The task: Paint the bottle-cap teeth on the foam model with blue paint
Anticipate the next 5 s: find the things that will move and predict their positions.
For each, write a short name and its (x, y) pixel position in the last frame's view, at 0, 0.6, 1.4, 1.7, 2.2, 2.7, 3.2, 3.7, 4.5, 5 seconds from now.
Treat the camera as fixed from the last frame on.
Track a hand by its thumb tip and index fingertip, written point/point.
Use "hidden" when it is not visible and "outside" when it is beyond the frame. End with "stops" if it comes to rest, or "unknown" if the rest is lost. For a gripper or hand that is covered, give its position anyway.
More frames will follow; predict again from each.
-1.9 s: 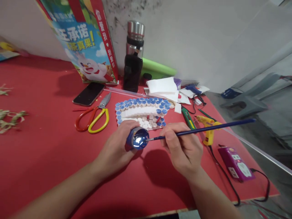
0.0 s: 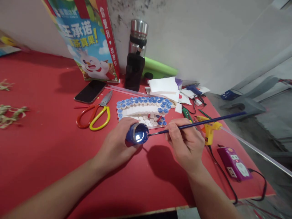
blue paint jar: (138, 134) (142, 143) stops
thin blue paintbrush: (196, 124) (186, 127) (176, 128) (175, 127) (178, 128) (177, 128) (176, 128) stops
left hand: (139, 139)/(140, 125) (142, 150)/(147, 135) stops
right hand: (170, 126)/(167, 133) (169, 123)/(165, 123) (165, 120)/(160, 120) (164, 121)/(159, 120) (167, 120)/(162, 122) (166, 120)/(161, 121) (166, 120)/(161, 121) (164, 120)/(159, 121) (164, 120)/(158, 121) (165, 121)/(160, 124)

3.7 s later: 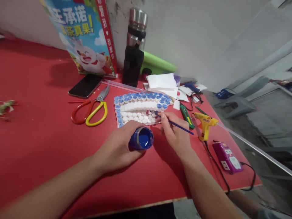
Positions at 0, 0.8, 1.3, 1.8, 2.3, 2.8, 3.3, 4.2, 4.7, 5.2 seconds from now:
thin blue paintbrush: (173, 123) (172, 123) (173, 124) (172, 123) (173, 124) (169, 125) (193, 124) (187, 131) (199, 126) (192, 124)
right hand: (163, 116)/(157, 116) (163, 116)/(157, 117) (163, 116)/(159, 120) (163, 117)/(158, 118) (163, 117)/(158, 117) (161, 119)/(157, 118) (178, 112)/(172, 119) (167, 124)/(164, 135) (187, 114)/(178, 129) (178, 115)/(169, 121)

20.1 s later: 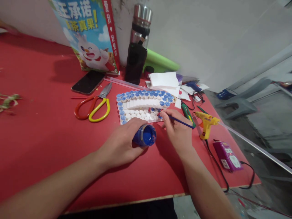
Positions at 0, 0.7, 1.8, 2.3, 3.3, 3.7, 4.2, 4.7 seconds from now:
thin blue paintbrush: (173, 119) (174, 119) (192, 126) (189, 126) (178, 120) (177, 118) stops
right hand: (163, 114)/(161, 114) (163, 114)/(163, 115) (176, 122)/(170, 131) (173, 123)/(167, 132) (166, 114)/(162, 114) stops

